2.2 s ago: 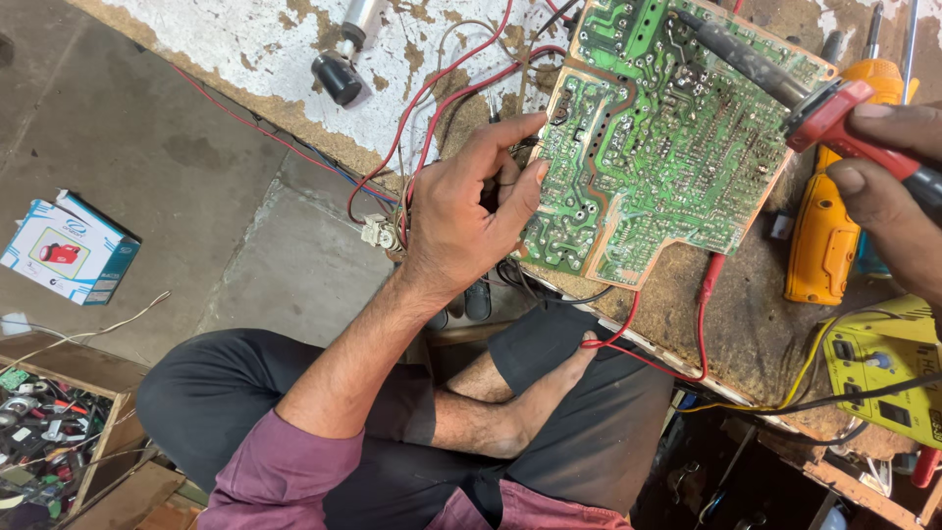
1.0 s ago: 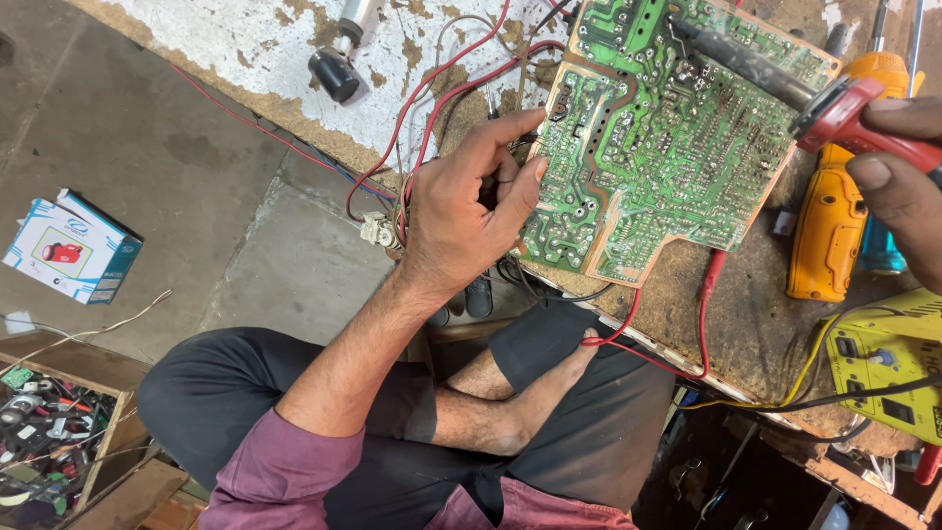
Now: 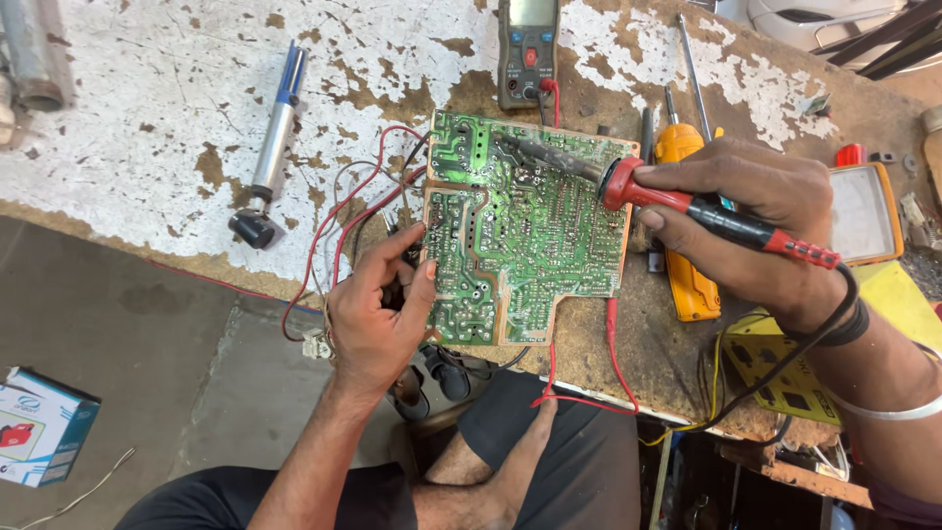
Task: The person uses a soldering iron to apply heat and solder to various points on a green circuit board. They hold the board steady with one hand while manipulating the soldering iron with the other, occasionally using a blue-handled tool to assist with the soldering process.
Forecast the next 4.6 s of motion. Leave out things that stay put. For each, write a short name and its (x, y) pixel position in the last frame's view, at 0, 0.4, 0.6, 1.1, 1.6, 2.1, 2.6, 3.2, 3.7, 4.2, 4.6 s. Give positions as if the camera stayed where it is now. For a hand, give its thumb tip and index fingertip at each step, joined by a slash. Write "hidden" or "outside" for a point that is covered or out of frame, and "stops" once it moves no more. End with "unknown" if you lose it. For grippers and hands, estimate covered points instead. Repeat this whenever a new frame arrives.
red and black soldering iron: (636, 187) (633, 191) (628, 189) (631, 186) (648, 162) (661, 135) (668, 136) (683, 130) (670, 170) (662, 183) (656, 182)
right hand: (654, 210)/(653, 172) (652, 213)/(647, 174) (642, 209)/(647, 170) (645, 213)/(654, 183) (669, 169)/(669, 156) (703, 113)/(684, 142) (719, 116)/(698, 158) (745, 120)/(707, 150) (692, 190)/(688, 152) (685, 220)/(682, 179) (694, 221)/(685, 181)

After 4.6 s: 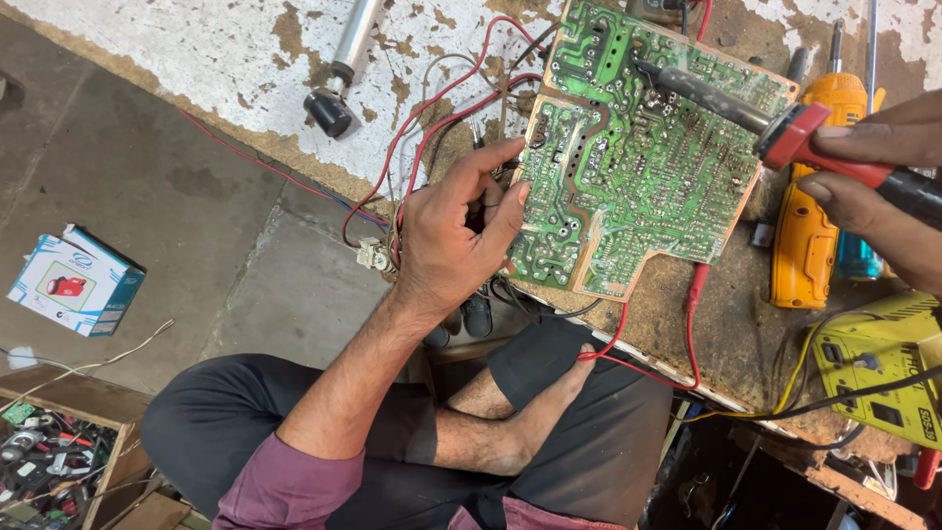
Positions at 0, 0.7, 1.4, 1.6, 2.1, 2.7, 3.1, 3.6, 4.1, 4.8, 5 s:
red and black soldering iron: (807, 140) (813, 139) (820, 138) (819, 140) (825, 140) (835, 140) (838, 139) (838, 137) (831, 137) stops
right hand: (840, 197)/(847, 145) (812, 185)/(814, 143) (833, 182)/(854, 142) (839, 185)/(862, 144) (855, 191)/(861, 131) (856, 182)/(874, 145) (850, 179)/(865, 138) (856, 174)/(872, 145) (853, 177)/(870, 145) (846, 180)/(866, 145) (849, 178)/(858, 128)

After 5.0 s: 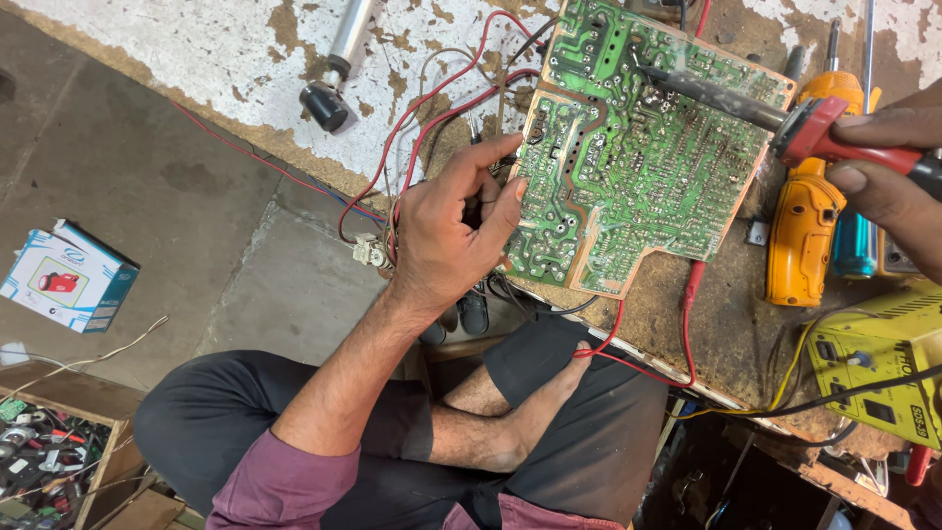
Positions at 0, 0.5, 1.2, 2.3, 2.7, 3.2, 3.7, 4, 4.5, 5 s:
right hand: (845, 177)/(853, 128) (827, 180)/(848, 134) (834, 180)/(854, 134) (847, 176)/(854, 126) (843, 181)/(859, 134) (849, 182)/(857, 129) (859, 178)/(874, 146) (858, 178)/(872, 145) (860, 179)/(869, 144) (853, 181)/(861, 129)

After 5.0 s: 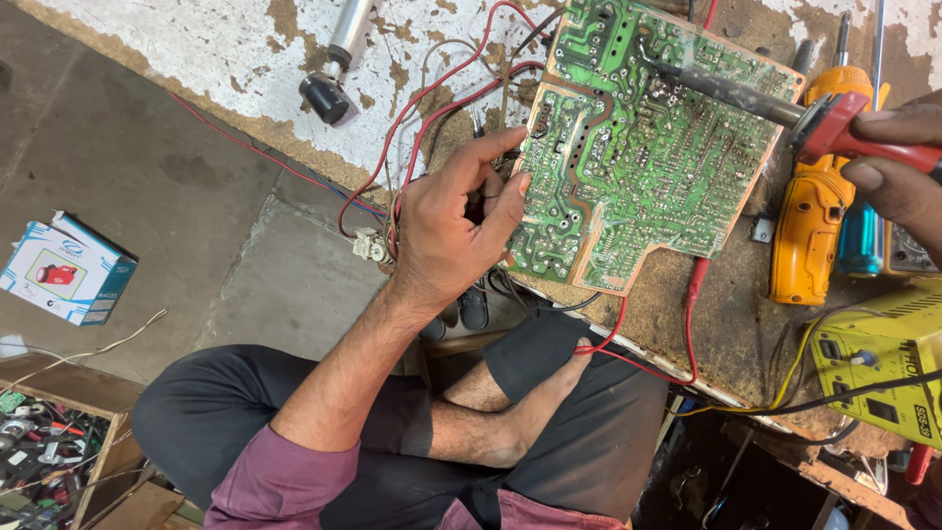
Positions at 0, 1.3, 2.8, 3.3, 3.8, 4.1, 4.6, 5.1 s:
red and black soldering iron: (838, 128) (824, 131) (808, 126) (815, 130) (812, 125) (832, 129) (839, 134) (852, 110)
right hand: (862, 177)/(871, 123) (840, 180)/(856, 129) (819, 160)/(835, 122) (832, 164)/(841, 113) (827, 182)/(834, 140) (849, 169)/(855, 117) (860, 172)/(869, 122) (874, 148)/(885, 99)

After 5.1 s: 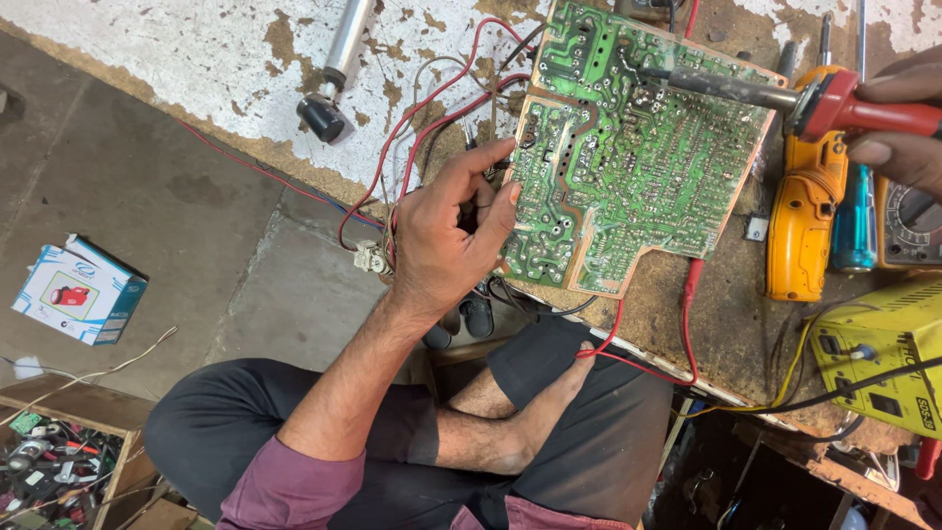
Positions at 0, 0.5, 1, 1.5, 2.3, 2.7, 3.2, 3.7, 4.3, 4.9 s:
red and black soldering iron: (836, 107) (839, 100) (841, 103) (837, 100) (829, 96) (826, 95) (812, 98) (816, 96) (830, 97) (825, 98)
right hand: (860, 143)/(869, 95) (867, 127)/(877, 94) (865, 137)/(874, 86) (868, 145)/(870, 89) (860, 129)/(861, 76) (854, 130)/(861, 71) (830, 131)/(845, 78) (833, 128)/(850, 81) (839, 124)/(855, 87) (841, 129)/(856, 85)

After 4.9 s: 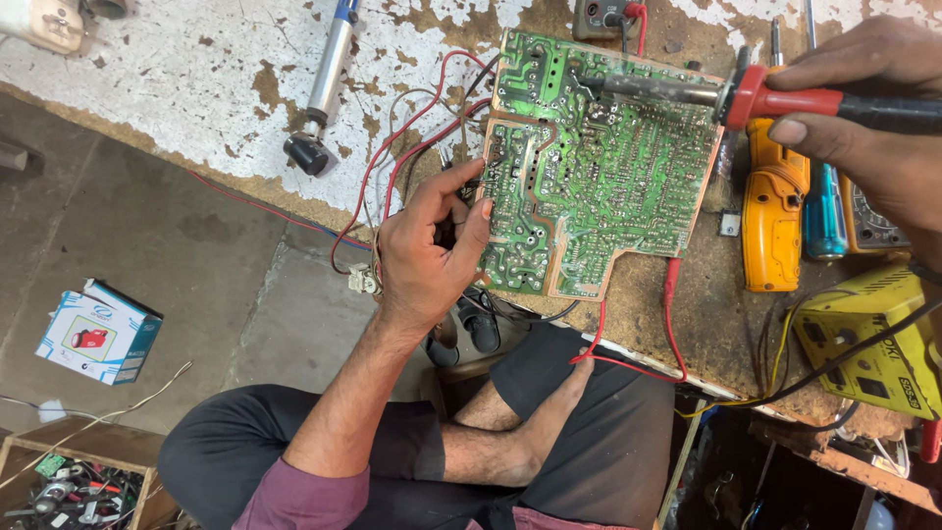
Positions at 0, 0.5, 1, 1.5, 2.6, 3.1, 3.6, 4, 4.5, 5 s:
red and black soldering iron: (758, 100) (757, 103) (772, 109) (777, 108) (778, 105) (770, 105) (755, 103) (768, 91) (776, 90) (754, 104)
right hand: (777, 127)/(784, 86) (775, 127)/(783, 91) (796, 131)/(795, 89) (798, 132)/(796, 87) (798, 122)/(800, 81) (784, 131)/(787, 87) (779, 126)/(783, 91) (804, 104)/(797, 85) (801, 107)/(799, 80) (778, 125)/(784, 88)

